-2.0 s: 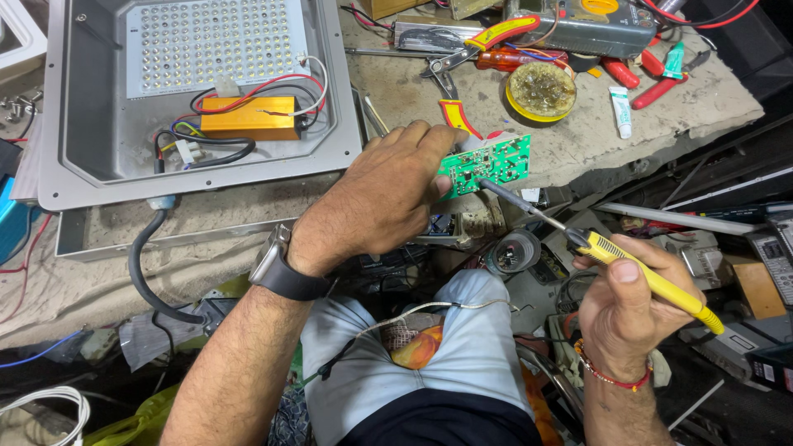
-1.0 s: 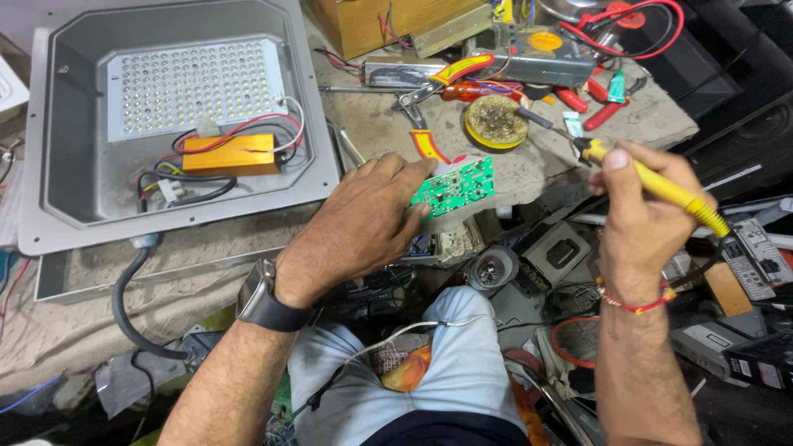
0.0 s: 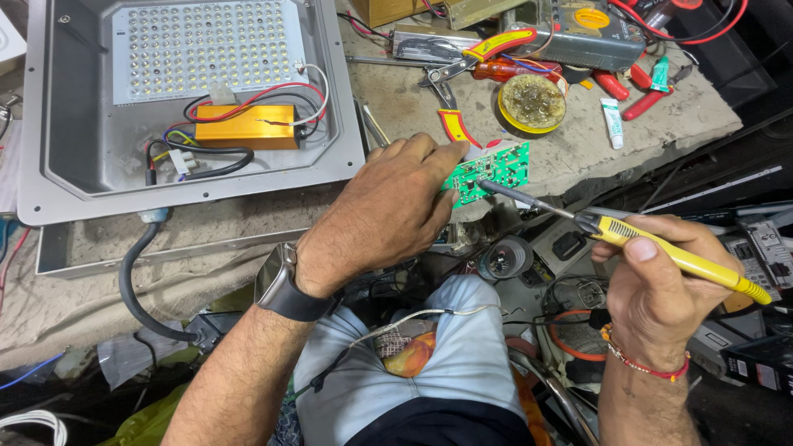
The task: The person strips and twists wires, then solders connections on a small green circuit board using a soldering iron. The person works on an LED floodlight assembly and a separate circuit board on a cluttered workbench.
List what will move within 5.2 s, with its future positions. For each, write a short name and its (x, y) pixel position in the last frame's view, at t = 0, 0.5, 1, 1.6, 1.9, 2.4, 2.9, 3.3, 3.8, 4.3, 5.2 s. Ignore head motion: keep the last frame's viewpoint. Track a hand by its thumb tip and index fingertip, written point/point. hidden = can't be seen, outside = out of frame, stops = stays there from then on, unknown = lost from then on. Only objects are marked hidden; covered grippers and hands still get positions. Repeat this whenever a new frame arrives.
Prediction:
green circuit board: (488, 172) (488, 176) (488, 175) (489, 175) (490, 175) (488, 174) (487, 175) (489, 163) (488, 160) (489, 148) (494, 156)
yellow soldering iron: (617, 232) (620, 231) (620, 233) (622, 236) (620, 237) (616, 237) (617, 242) (625, 250) (626, 264) (745, 304) (674, 192)
left hand: (450, 198)/(460, 146) (449, 201)/(461, 148) (452, 202)/(462, 146) (451, 201)/(462, 148) (452, 203)/(462, 146) (452, 201)/(461, 148) (451, 202)/(462, 143) (432, 193)/(464, 131) (474, 143)/(455, 133) (471, 175)/(460, 151) (488, 186)/(471, 175)
right hand: (640, 244)/(633, 234) (652, 235)/(643, 231) (651, 239)/(642, 234) (656, 243)/(646, 236) (652, 245)/(642, 240) (644, 247)/(633, 239) (647, 252)/(631, 242) (653, 265)/(639, 252) (655, 279)/(639, 265) (780, 328)/(767, 319) (624, 164)/(627, 168)

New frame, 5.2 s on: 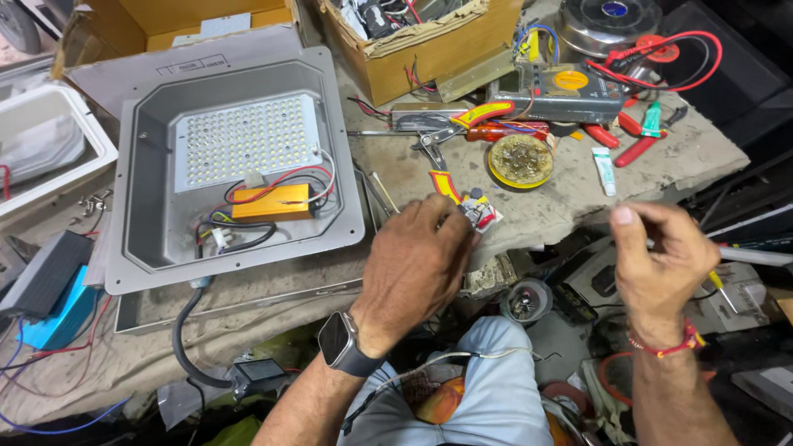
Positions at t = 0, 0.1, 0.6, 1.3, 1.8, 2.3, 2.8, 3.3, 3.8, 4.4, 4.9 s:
green circuit board: (473, 216) (472, 220) (470, 223) (469, 216) (463, 208) (446, 233) (446, 233) (446, 233) (446, 233) (446, 233) (461, 200)
red-handled screwdriver: (481, 133) (481, 133) (430, 132) (595, 50) (626, 211) outside (498, 348) (480, 373) (539, 414) (548, 397) (570, 321)
left hand: (474, 240)/(459, 231) (472, 244)/(459, 235) (472, 246)/(459, 231) (470, 235)/(459, 223) (474, 226)/(456, 189) (263, 385)/(306, 408) (373, 378)/(372, 374) (424, 403)/(427, 394) (438, 405)/(407, 383) (490, 400)/(479, 358) (463, 209)/(431, 211)
right hand: (613, 210)/(619, 212) (561, 179)/(571, 170) (478, 136)/(480, 129) (617, 60)/(596, 43) (618, 228)/(605, 194) outside (493, 369)/(485, 325) (502, 393)/(463, 365) outside/(534, 396) (567, 430)/(537, 378) (572, 349)/(583, 307)

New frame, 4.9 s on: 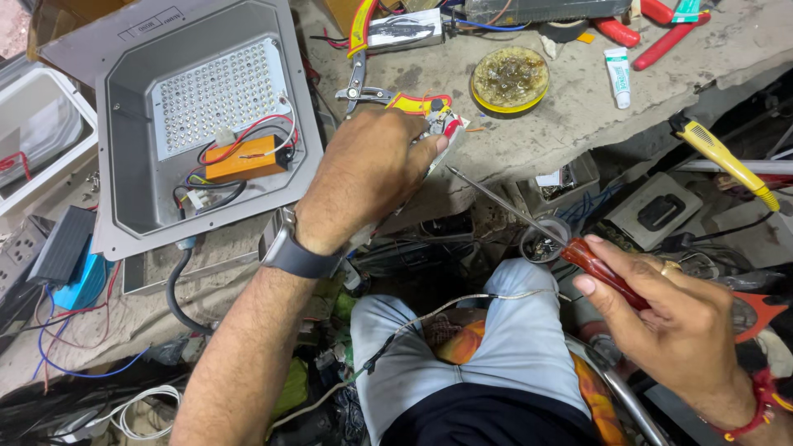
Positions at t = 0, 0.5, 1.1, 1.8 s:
red-handled screwdriver: (580, 255) (580, 243) (591, 241) (588, 229)
left hand: (447, 141)/(416, 148) (447, 147)/(421, 154) (446, 148)/(423, 156) (432, 172)/(422, 118)
right hand: (583, 285)/(596, 238) (588, 267)/(590, 234) (647, 282)/(601, 218) (625, 267)/(646, 236)

